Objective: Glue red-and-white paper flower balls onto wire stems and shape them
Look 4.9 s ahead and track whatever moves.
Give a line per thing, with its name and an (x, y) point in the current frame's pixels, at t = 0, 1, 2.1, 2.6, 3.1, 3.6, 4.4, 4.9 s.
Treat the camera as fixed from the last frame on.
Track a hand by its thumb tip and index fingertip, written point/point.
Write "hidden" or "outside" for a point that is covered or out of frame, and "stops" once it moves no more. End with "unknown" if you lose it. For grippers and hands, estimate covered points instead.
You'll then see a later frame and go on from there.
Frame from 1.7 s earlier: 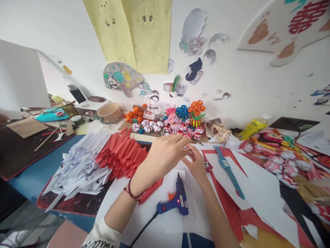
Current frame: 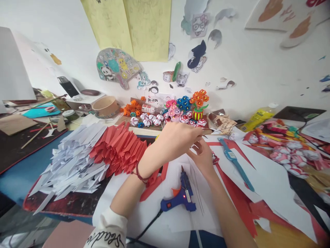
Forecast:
left hand: (200, 135)/(196, 139) (206, 134)/(195, 141) (202, 136)/(192, 143) (200, 137)/(190, 143) (203, 139)/(192, 144) (203, 139)/(191, 145) (201, 139)/(190, 145) (197, 140)/(189, 145)

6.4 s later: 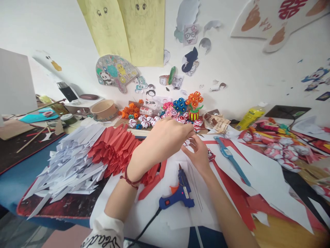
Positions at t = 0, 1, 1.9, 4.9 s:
left hand: (186, 131)/(182, 138) (195, 136)/(190, 131) (191, 133)/(190, 138) (186, 129)/(181, 135)

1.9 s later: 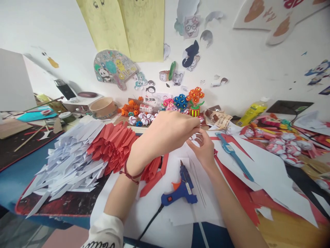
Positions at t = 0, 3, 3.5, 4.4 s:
red-and-white paper flower ball: (195, 137) (185, 137) (180, 137) (178, 138)
left hand: (194, 126)/(193, 131) (192, 117)/(184, 127) (192, 118)/(186, 113) (184, 111)/(181, 116)
right hand: (186, 139)/(193, 129) (183, 140)/(184, 132) (181, 142)/(182, 133) (179, 142)/(181, 134)

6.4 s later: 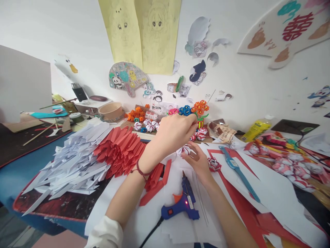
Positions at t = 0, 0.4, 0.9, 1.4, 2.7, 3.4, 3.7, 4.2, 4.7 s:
red-and-white paper flower ball: (185, 149) (185, 150) (184, 150) (184, 150) (186, 149) (189, 153) (192, 148) (205, 142) (208, 143)
thin wire stem: (204, 109) (203, 109) (200, 108) (198, 107) (192, 104) (192, 106) (203, 107) (257, 105) (261, 106)
left hand: (195, 123)/(191, 128) (198, 124)/(192, 127) (194, 122)/(192, 129) (192, 121)/(191, 129) (191, 119)/(187, 117) (191, 118)/(190, 122) (189, 123)/(188, 125) (199, 152)/(194, 151) (195, 138)/(192, 142)
right hand: (182, 153)/(187, 143) (183, 152)/(186, 143) (183, 152)/(185, 143) (183, 152)/(185, 143) (188, 149)/(186, 143) (197, 148)/(187, 144) (196, 147)/(194, 140) (207, 144)/(210, 137) (209, 143)/(211, 137)

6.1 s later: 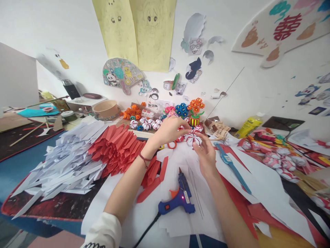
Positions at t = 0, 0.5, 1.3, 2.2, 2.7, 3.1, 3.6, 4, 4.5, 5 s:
thin wire stem: (222, 99) (217, 98) (218, 99) (217, 98) (214, 98) (219, 99) (217, 98) (217, 98) (208, 97) (208, 99)
left hand: (190, 130)/(190, 131) (190, 134)/(190, 134) (167, 103)/(169, 107) (191, 135)/(188, 135) (190, 134)/(188, 137) (191, 132)/(188, 136) (185, 122)/(179, 132) (185, 130)/(184, 133) (189, 133)/(187, 136) (188, 126)/(182, 134)

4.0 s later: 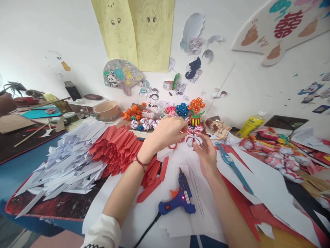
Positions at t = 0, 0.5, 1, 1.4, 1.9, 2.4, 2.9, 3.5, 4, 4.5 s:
red-and-white paper flower ball: (194, 139) (197, 138) (196, 138) (195, 138) (198, 143) (195, 143) (193, 140) (194, 140) (188, 142) (187, 143)
thin wire stem: (217, 97) (207, 96) (208, 99) (209, 115) (211, 116) (212, 117) (214, 118) (212, 118) (217, 123) (221, 128)
left hand: (184, 130)/(184, 133) (188, 133)/(187, 136) (188, 126)/(181, 134) (193, 137)/(193, 131) (205, 137)/(199, 141) (201, 135)/(196, 139) (183, 123)/(175, 129) (188, 131)/(191, 130) (190, 130)/(189, 132) (190, 131)/(188, 134)
right hand: (193, 142)/(198, 135) (192, 143)/(200, 136) (193, 143)/(199, 135) (190, 145)/(197, 135) (188, 147)/(198, 137) (188, 146)/(196, 137) (189, 145)/(197, 137) (189, 145)/(198, 135) (188, 148)/(193, 135) (187, 149)/(192, 136)

